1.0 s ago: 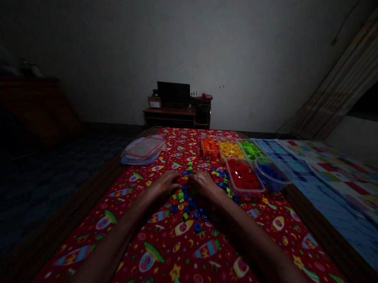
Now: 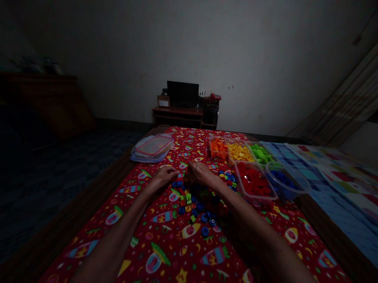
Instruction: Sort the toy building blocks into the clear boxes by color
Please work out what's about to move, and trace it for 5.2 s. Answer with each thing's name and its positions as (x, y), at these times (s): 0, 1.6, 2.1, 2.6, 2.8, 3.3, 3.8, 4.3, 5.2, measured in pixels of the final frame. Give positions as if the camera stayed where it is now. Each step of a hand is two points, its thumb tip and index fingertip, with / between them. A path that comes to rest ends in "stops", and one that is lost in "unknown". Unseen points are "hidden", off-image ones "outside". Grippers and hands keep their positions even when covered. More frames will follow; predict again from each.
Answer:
pile of mixed toy blocks: (202, 201) (202, 201) (202, 201) (205, 192) (205, 192) (203, 185) (203, 189) (200, 179) (202, 189)
left hand: (180, 172)/(175, 177) (199, 175)/(200, 160) (198, 173)/(201, 160) (234, 231)/(245, 221) (236, 238)/(245, 232) (227, 201)/(230, 195) (245, 218)/(248, 215) (232, 187)/(232, 171) (203, 170)/(204, 168)
right hand: (189, 174)/(189, 172) (196, 165)/(194, 166) unknown

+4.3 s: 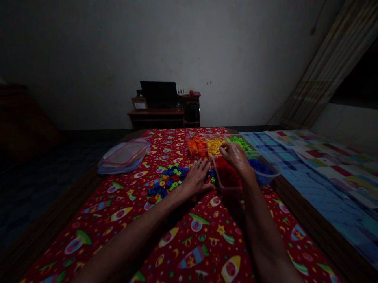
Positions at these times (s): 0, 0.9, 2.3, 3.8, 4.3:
pile of mixed toy blocks: (176, 182) (177, 192) (167, 196) stops
blue toy blocks: hidden hidden (192, 164) (192, 164) (181, 170)
left hand: (211, 184)/(210, 167) (179, 172)/(181, 169) (166, 169)/(169, 165) (176, 175)/(177, 168) (178, 170)/(178, 161)
right hand: (221, 149)/(219, 151) (200, 172)/(196, 171) (192, 157)/(193, 160) (189, 162)/(190, 165) (177, 177)/(173, 169)

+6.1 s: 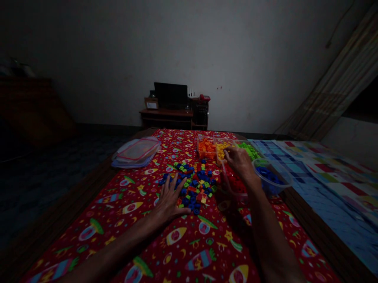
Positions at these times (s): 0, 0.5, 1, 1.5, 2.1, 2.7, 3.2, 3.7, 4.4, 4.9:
left hand: (189, 210)/(185, 179) (191, 176)/(187, 165) (179, 173)/(183, 169) (186, 179)/(188, 179) (186, 179)/(186, 175) (185, 178)/(186, 177) (189, 170)/(189, 172) (190, 170)/(193, 172) (191, 171)/(192, 171) (192, 173)/(192, 168)
right hand: (225, 152)/(223, 154) (215, 164)/(210, 162) (200, 175)/(197, 177) (201, 173)/(198, 175) (203, 174)/(199, 171) (202, 179)/(197, 178) (196, 167)/(197, 171) (196, 170)/(197, 173) (195, 168)/(195, 172) (197, 167)/(198, 172)

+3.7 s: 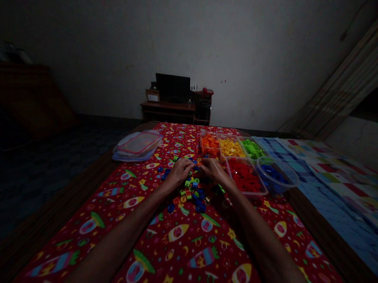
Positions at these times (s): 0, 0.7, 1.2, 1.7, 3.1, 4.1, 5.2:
orange toy blocks: hidden hidden hidden (203, 186) hidden hidden (202, 174)
left hand: (193, 166)/(196, 168) (194, 167)/(195, 167) (195, 169)/(195, 164) (185, 164)/(190, 163) (197, 178)/(195, 175) (200, 183)/(199, 179) (201, 175)/(197, 178)
right hand: (200, 166)/(200, 169) (198, 164)/(198, 168) (201, 163)/(201, 168) (216, 133)/(216, 135) (208, 175)/(209, 176) (211, 186)/(212, 186) (203, 174)/(205, 176)

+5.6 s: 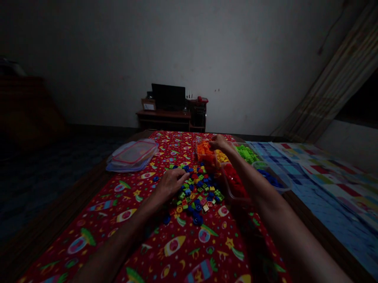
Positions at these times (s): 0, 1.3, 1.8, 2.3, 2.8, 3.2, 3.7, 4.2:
orange toy blocks: hidden hidden hidden hidden hidden (180, 194) (180, 191) (189, 183)
left hand: (189, 174)/(185, 182) (175, 215)/(179, 207) (181, 192)/(182, 190) (182, 196)/(183, 197) (189, 210)/(187, 212) (182, 198)/(180, 201) (183, 194)/(180, 195) (188, 186)/(190, 186)
right hand: (210, 145)/(211, 146) (190, 199)/(186, 203) (187, 201)/(188, 198) (188, 198)/(191, 196) (194, 190)/(194, 191) (192, 192)/(191, 192) (194, 190)/(194, 193) (188, 189)/(186, 190)

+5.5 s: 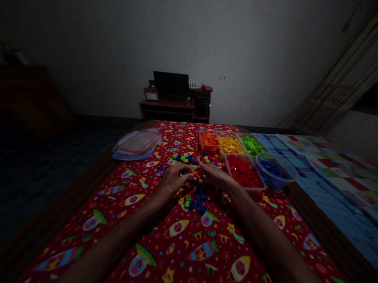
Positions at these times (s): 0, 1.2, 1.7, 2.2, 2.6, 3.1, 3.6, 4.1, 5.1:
left hand: (192, 174)/(192, 172) (176, 167)/(182, 166) (171, 169)/(173, 163) (175, 174)/(179, 166) (178, 177)/(181, 175) (182, 167)/(181, 168) (185, 161)/(187, 159) (186, 162)/(189, 160) (182, 163)/(186, 160)
right hand: (197, 162)/(195, 172) (212, 158)/(216, 162) (219, 198)/(209, 190) (211, 185)/(207, 182) (197, 161)/(195, 163) (198, 160)/(197, 161) (195, 161)/(196, 164) (197, 161)/(196, 164) (200, 158)/(200, 160)

